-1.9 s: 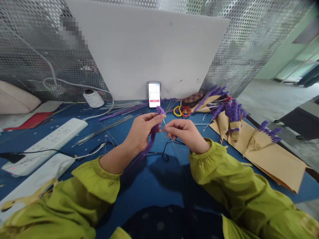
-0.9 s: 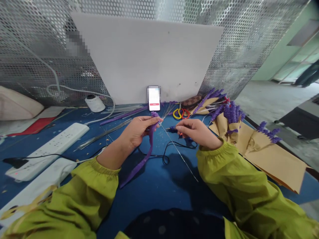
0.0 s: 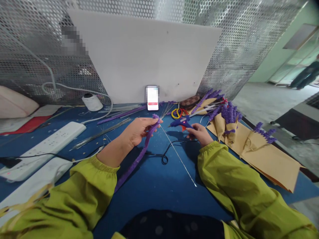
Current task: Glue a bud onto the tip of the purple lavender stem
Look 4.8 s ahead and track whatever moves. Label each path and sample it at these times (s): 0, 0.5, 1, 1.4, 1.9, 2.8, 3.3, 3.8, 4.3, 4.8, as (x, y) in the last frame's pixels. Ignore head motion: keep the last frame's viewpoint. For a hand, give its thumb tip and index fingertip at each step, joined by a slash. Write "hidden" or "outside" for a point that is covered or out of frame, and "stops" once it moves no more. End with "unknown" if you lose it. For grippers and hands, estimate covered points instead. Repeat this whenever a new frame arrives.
blue hot glue gun: (182, 122) (188, 125) (183, 132) (182, 132) (180, 133) (178, 137) (177, 139) stops
right hand: (182, 127)/(188, 129) (186, 133)/(186, 129) (181, 143)/(180, 131) (180, 144)/(178, 134) (179, 146)/(177, 134) (177, 149)/(174, 135) (177, 150)/(172, 137) stops

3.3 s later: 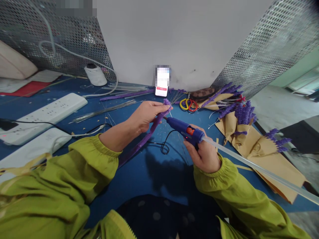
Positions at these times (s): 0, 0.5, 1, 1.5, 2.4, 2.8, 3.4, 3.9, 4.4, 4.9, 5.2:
wire lavender stem with purple fringed strip: (163, 114) (163, 114) (164, 114) (162, 112) (171, 119) (178, 124) (182, 125) (180, 126) (179, 126) stops
blue hot glue gun: (187, 131) (185, 132) (184, 133) (186, 132) (186, 122) (193, 130) stops
left hand: (176, 106)/(173, 109) (177, 107)/(173, 110) (177, 108)/(173, 111) (175, 106)/(171, 109) (181, 112)/(181, 115) (193, 122)/(184, 127) (187, 122)/(183, 128) (183, 126)/(181, 129) stops
right hand: (185, 143)/(183, 128) (184, 143)/(182, 129) (183, 144)/(181, 129) (185, 144)/(183, 129) (183, 120)/(185, 126) (182, 117)/(174, 113) (185, 119)/(183, 115) (182, 120)/(182, 119) (176, 116)/(183, 118) stops

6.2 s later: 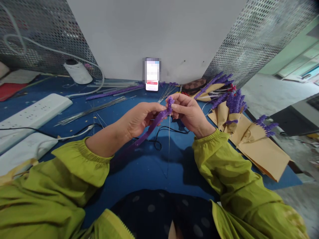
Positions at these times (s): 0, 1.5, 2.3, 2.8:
right hand: (170, 104)/(169, 101) (159, 103)/(168, 102) (164, 99)/(164, 98) (169, 101)/(166, 96)

